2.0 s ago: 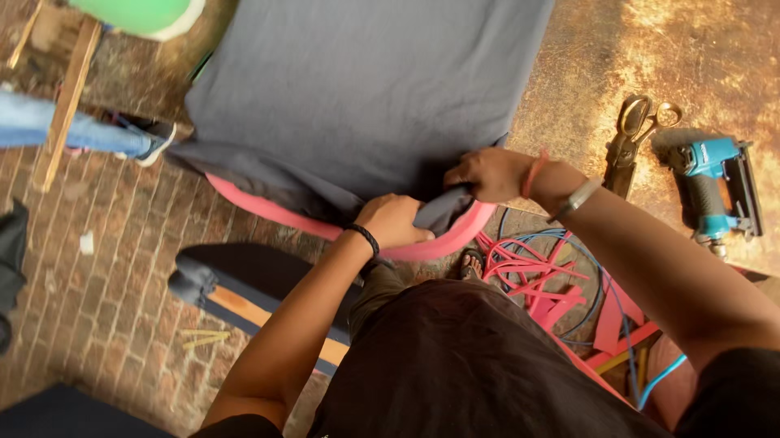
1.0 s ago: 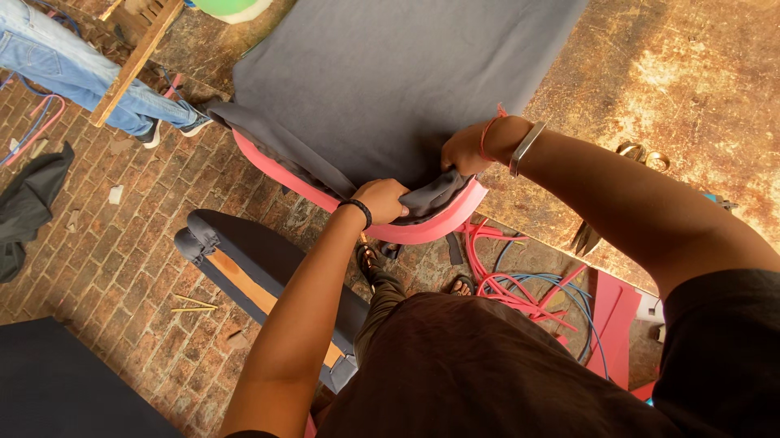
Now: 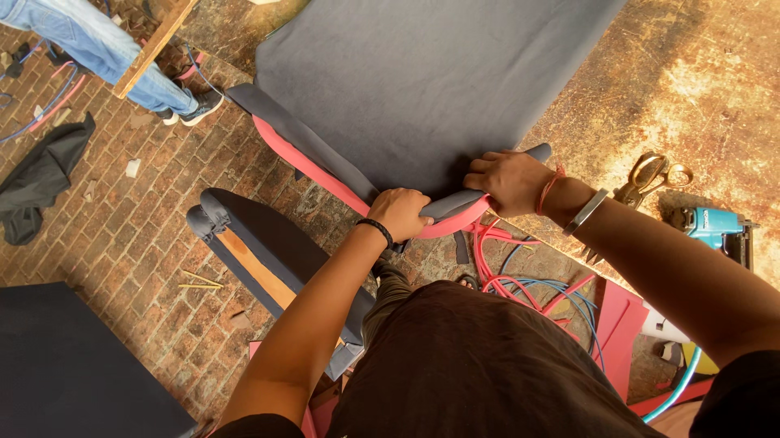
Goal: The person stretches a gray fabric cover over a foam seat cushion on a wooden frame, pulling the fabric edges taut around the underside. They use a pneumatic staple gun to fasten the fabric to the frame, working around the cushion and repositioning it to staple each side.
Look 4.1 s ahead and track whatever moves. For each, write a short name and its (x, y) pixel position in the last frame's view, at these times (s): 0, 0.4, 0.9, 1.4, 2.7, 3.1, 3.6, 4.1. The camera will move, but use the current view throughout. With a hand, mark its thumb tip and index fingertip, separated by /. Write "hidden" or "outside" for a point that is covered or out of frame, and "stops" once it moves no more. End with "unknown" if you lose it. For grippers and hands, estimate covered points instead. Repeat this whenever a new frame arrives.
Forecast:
gray fabric-covered seat cushion: (414, 79) (411, 84) (409, 90) (413, 92) (402, 50) (381, 44) (365, 24) (298, 41)
left hand: (432, 220)/(420, 214) (429, 206)/(419, 201) (418, 235)/(418, 224) (416, 250)/(425, 246) (286, 170)/(291, 174) (268, 150)/(274, 169) (263, 143)/(266, 157) (241, 138)/(233, 132)
right hand: (492, 197)/(476, 189) (467, 185)/(460, 183) (485, 204)/(483, 203) (503, 222)/(496, 214) (329, 159)/(303, 141) (311, 154)/(284, 133) (265, 104)/(236, 51) (253, 91)/(238, 81)

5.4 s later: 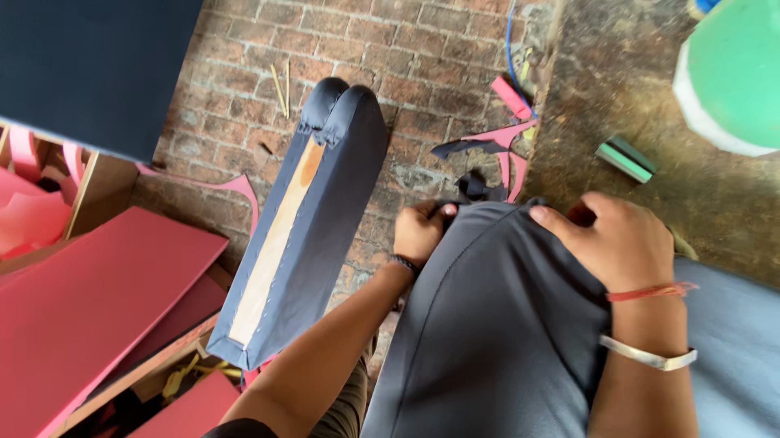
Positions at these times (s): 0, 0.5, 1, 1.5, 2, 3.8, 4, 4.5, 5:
gray fabric-covered seat cushion: (591, 359) (625, 362) (643, 413) outside outside outside outside outside outside
left hand: (453, 207)/(448, 209) (459, 198)/(459, 191) (481, 187)/(481, 167) (527, 398)/(556, 355) (628, 427)/(690, 377) outside outside outside outside
right hand: (540, 221)/(575, 230) (550, 206)/(570, 206) (557, 215)/(574, 213) (557, 234)/(570, 233) outside outside outside outside outside

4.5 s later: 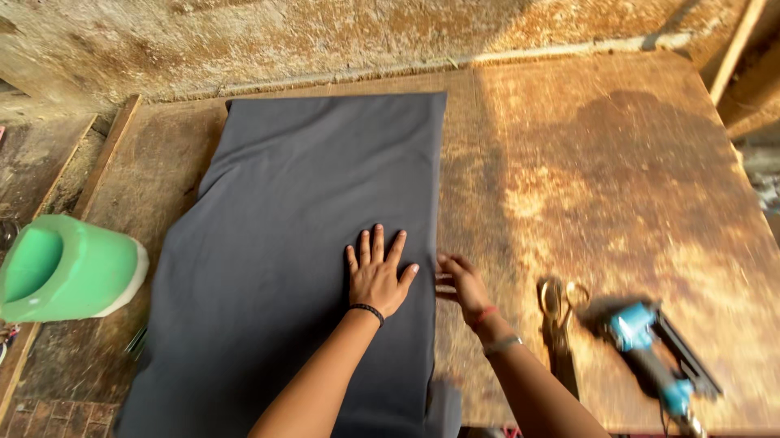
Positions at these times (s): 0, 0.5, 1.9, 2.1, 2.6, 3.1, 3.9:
gray fabric-covered seat cushion: (305, 268) (308, 216) (335, 235) (336, 220) (308, 210) (310, 209) (289, 258)
blue pneumatic staple gun: (653, 353) hidden (654, 385) (637, 356) (459, 165) (466, 159) (471, 275)
left hand: (414, 266)/(401, 230) (421, 148)/(413, 122) (423, 120)/(408, 114) (423, 123)/(405, 115) (422, 116)/(411, 120) (424, 115)/(414, 118) (365, 347)/(356, 304)
right hand: (444, 259)/(440, 258) (427, 89)/(426, 106) (641, 397)/(665, 372) (614, 362)/(646, 347) (459, 160)/(455, 162) (462, 151)/(453, 155) (462, 274)/(459, 277)

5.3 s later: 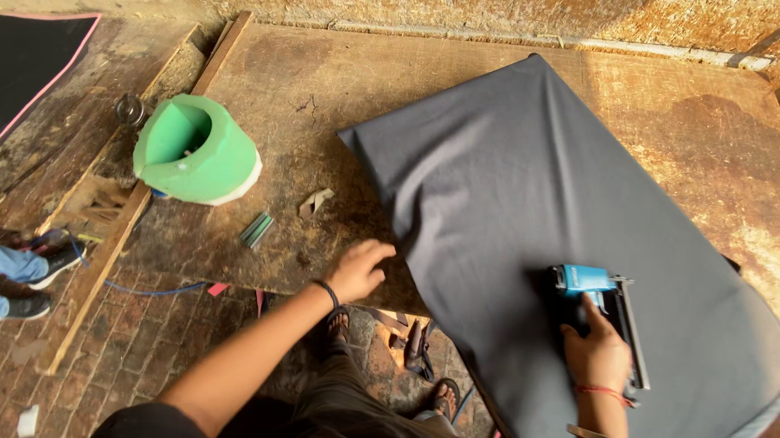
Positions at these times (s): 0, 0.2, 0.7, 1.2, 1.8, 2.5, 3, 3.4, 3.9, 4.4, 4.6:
gray fabric-covered seat cushion: (548, 249) (541, 250) (535, 269) (515, 243) (521, 245) (553, 266) (526, 248) (521, 246) (516, 244) (513, 258) (507, 268)
blue pneumatic staple gun: (597, 314) (610, 340) (608, 360) (608, 360) (608, 360) (626, 377) (370, 248) (370, 239) (364, 225) (358, 267) (372, 335)
left hand: (382, 273)/(392, 252) (352, 189)/(373, 164) (372, 166)/(371, 170) (369, 175)/(364, 175) (370, 171)/(369, 188) (371, 152)/(368, 154) (382, 165)/(376, 172) (388, 170)/(388, 176) (388, 171)/(388, 178) (375, 165)/(375, 172) (361, 206)/(358, 199)
right hand: (565, 328)/(590, 295) (542, 319)/(571, 297) (375, 226)/(394, 201) (360, 193)/(368, 191) (369, 205)/(373, 195) (587, 394)/(639, 382) (349, 268)/(380, 237) (362, 258)/(382, 229) (356, 247)/(375, 213) (348, 288)/(370, 248) (352, 354)/(390, 325)

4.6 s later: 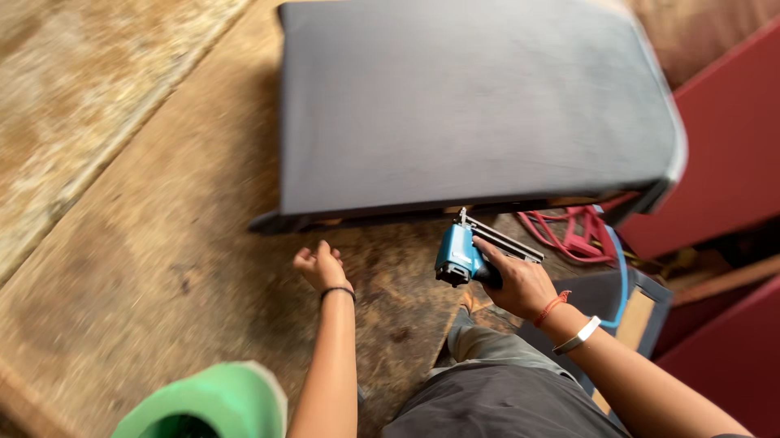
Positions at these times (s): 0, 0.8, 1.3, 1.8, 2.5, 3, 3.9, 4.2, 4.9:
gray fabric-covered seat cushion: (469, 109) (465, 101) (410, 167) (421, 185) (440, 182) (461, 170) (459, 172) (458, 171) (438, 182)
blue pneumatic staple gun: (478, 255) (723, 183) (670, 134) (469, 174) (482, 157) stops
left hand: (322, 240)/(311, 241) (527, 185)/(520, 214) (396, 258)/(386, 255) (452, 282)/(422, 267) (580, 213)/(565, 173) (568, 207)/(549, 170) (569, 208)/(547, 169) (570, 208)/(547, 170) (573, 224)/(540, 182)
right hand: (485, 282)/(475, 235) (685, 216)/(696, 216) (654, 176)/(650, 156) (463, 194)/(433, 194) (549, 200)/(530, 202) (534, 182)/(523, 182) (543, 172)/(521, 173) (540, 165)/(520, 171) (485, 153)/(482, 164)

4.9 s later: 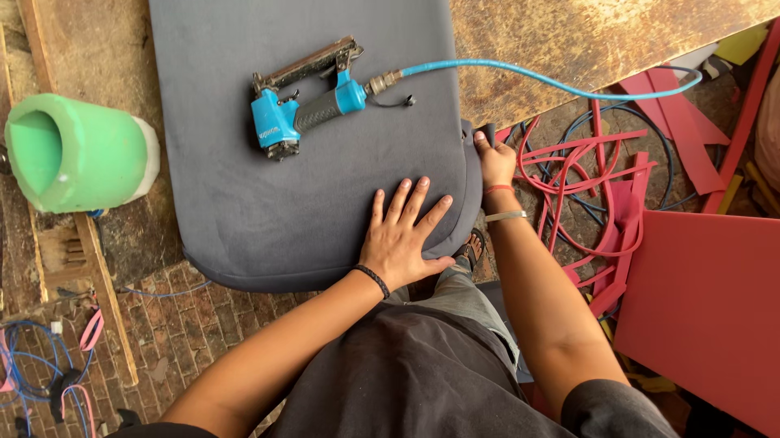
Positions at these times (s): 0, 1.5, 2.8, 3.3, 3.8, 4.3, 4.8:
gray fabric-covered seat cushion: (311, 109) (318, 102) (337, 95) (336, 106) (326, 96) (323, 84) (304, 62)
left hand: (449, 262)/(451, 196) (411, 278)/(420, 204) (409, 203)/(408, 154) (403, 210)/(400, 156) (423, 268)/(455, 227) (420, 229)/(426, 174) (513, 251)/(515, 229)
right hand: (475, 122)/(470, 134) (524, 176)/(517, 168) (453, 258)/(444, 240) (445, 253)/(434, 212) (494, 266)/(476, 225) (521, 216)/(505, 207) (499, 211)/(501, 205)

